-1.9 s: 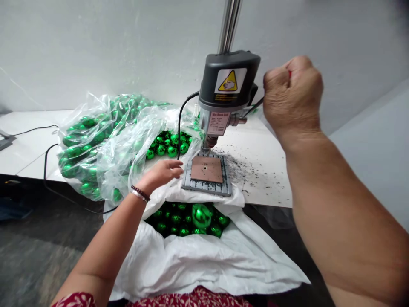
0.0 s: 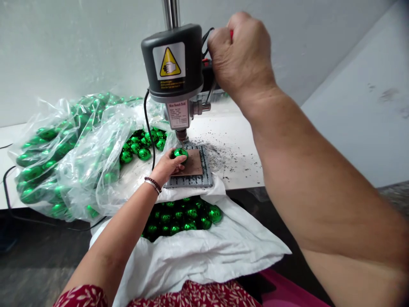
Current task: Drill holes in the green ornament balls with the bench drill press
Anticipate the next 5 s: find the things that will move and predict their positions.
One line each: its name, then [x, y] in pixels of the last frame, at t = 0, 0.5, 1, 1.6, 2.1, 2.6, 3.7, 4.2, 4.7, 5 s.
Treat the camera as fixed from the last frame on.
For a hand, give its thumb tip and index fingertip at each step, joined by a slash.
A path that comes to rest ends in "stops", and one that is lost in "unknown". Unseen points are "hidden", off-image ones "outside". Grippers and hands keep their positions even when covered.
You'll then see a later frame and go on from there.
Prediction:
drill press lever with red knob: [217, 72] [219, 71] [218, 94] [217, 108] [215, 118] [219, 86] [218, 81] [220, 75] stops
green ornament ball: hidden hidden hidden hidden hidden hidden [139, 152] [171, 156] [176, 155] [181, 157]
right hand: [219, 27]/[229, 45] [218, 32]/[226, 44] [222, 74]/[232, 78] [219, 100]/[223, 105] [217, 116]/[220, 120] [220, 60]/[224, 74] [220, 44]/[226, 54] [218, 44]/[228, 52] [218, 41]/[232, 49] [216, 40]/[232, 48]

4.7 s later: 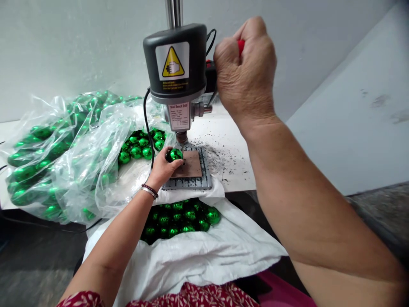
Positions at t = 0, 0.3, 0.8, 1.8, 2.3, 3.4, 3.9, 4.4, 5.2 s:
drill press lever with red knob: [223, 80] [223, 78] [222, 81] [220, 110] [217, 120] [221, 80] stops
green ornament ball: [175, 156] [179, 158] [184, 159] [186, 159] [186, 160] [183, 169] [180, 184] [186, 217] [186, 217]
left hand: [183, 161]/[175, 150] [186, 164]/[180, 151] [188, 164]/[183, 152] [189, 163]/[185, 154] [189, 164]/[184, 153] [185, 179]/[180, 164] [172, 187]/[177, 175] [143, 154]/[144, 147] [168, 166]/[164, 153]
right hand: [222, 41]/[237, 50] [220, 41]/[237, 49] [221, 42]/[235, 51] [224, 98]/[230, 106] [218, 121]/[221, 123] [224, 40]/[230, 55] [228, 39]/[232, 54] [228, 42]/[230, 55] [226, 37]/[232, 51]

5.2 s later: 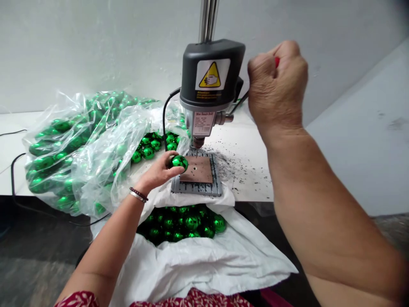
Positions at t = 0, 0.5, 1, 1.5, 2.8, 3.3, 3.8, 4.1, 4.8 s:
drill press lever with red knob: [251, 92] [252, 92] [252, 91] [252, 94] [251, 92] [248, 112] [246, 121] [244, 128] [250, 105]
green ornament ball: [179, 164] [188, 163] [194, 164] [196, 163] [196, 163] [196, 164] [196, 164] [196, 164] [194, 167]
left hand: [182, 169]/[178, 156] [193, 168]/[187, 158] [199, 171]/[195, 156] [202, 168]/[198, 162] [203, 171]/[198, 158] [203, 170]/[198, 160] [202, 170]/[196, 158] [201, 171]/[195, 158] [201, 175]/[197, 163]
right hand: [260, 53]/[267, 67] [255, 55]/[270, 66] [258, 50]/[273, 64] [256, 57]/[268, 69] [255, 55]/[271, 67] [252, 101]/[263, 104] [249, 114]/[250, 123] [245, 126]/[245, 131] [254, 86]/[255, 97]

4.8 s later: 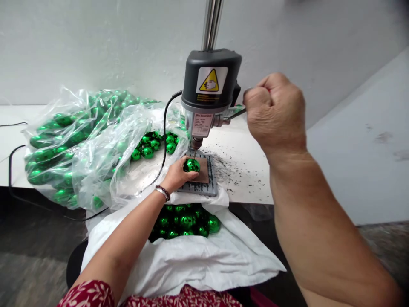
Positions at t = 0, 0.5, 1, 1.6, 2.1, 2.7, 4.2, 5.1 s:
drill press lever with red knob: [247, 109] [248, 108] [249, 108] [248, 109] [249, 111] [248, 112] [233, 138] [244, 110]
green ornament ball: [192, 166] [204, 230] [204, 230] [204, 230] [204, 230] [204, 230] [204, 230] hidden
green ornament ball: hidden hidden hidden [183, 157] [192, 161] [195, 163] [193, 165] [188, 186]
left hand: [198, 174]/[194, 162] [162, 148]/[165, 147] unknown
right hand: [251, 92]/[251, 102] [251, 91]/[253, 100] [250, 92]/[256, 99] [249, 93]/[256, 100] [250, 94]/[260, 99] [248, 99]/[258, 103] [232, 142]/[236, 145] [247, 92]/[252, 98]

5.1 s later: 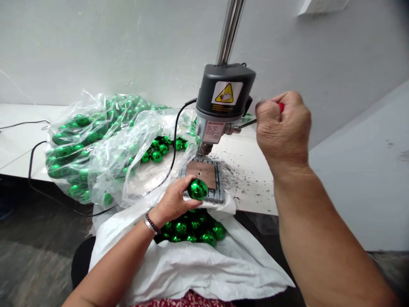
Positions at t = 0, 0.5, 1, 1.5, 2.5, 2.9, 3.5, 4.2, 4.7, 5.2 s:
drill press lever with red knob: [257, 120] [261, 120] [260, 121] [261, 122] [257, 131] [253, 138] [246, 147] [261, 119] stops
green ornament ball: [197, 189] [196, 222] hidden hidden hidden hidden hidden hidden hidden hidden
green ornament ball: hidden hidden [172, 156] [194, 166] [202, 170] [202, 169] [202, 169] [199, 231] hidden hidden
left hand: [201, 203]/[201, 181] [158, 157]/[157, 149] [176, 160]/[172, 152] [200, 167]/[198, 163] [207, 175]/[203, 164] [206, 175]/[202, 162] [207, 175]/[203, 163] [180, 174]/[180, 167] [167, 164]/[163, 154] [175, 156]/[171, 155]
right hand: [261, 104]/[265, 110] [264, 102]/[265, 111] [264, 105]/[267, 112] [261, 105]/[270, 112] [258, 121]/[263, 125] [253, 135]/[259, 138] [245, 152]/[248, 153] [264, 101]/[263, 110] [264, 104]/[269, 111] [263, 104]/[268, 112]

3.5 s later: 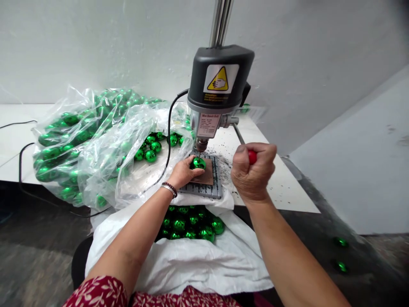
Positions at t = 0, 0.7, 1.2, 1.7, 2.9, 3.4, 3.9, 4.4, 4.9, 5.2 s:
drill press lever with red knob: [242, 141] [258, 108] [259, 109] [258, 111] [260, 95] [260, 96] [261, 103] [253, 125] [248, 133] [247, 136]
green ornament ball: [198, 165] [196, 228] hidden hidden hidden hidden hidden hidden hidden hidden
green ornament ball: hidden hidden [161, 155] hidden [192, 161] [196, 164] stops
left hand: [203, 171]/[199, 158] [175, 171]/[175, 163] [162, 161]/[158, 150] [171, 152]/[166, 151] [197, 163]/[194, 160] [201, 170]/[198, 157] [203, 172]/[200, 159] stops
right hand: [242, 145]/[244, 147] [262, 86]/[261, 98] [261, 91]/[267, 98] [260, 91]/[266, 99] [266, 58]/[279, 74] [267, 58]/[282, 73] [265, 78]/[277, 87] [257, 117]/[261, 124] [252, 133]/[253, 135] [249, 137]/[249, 140]

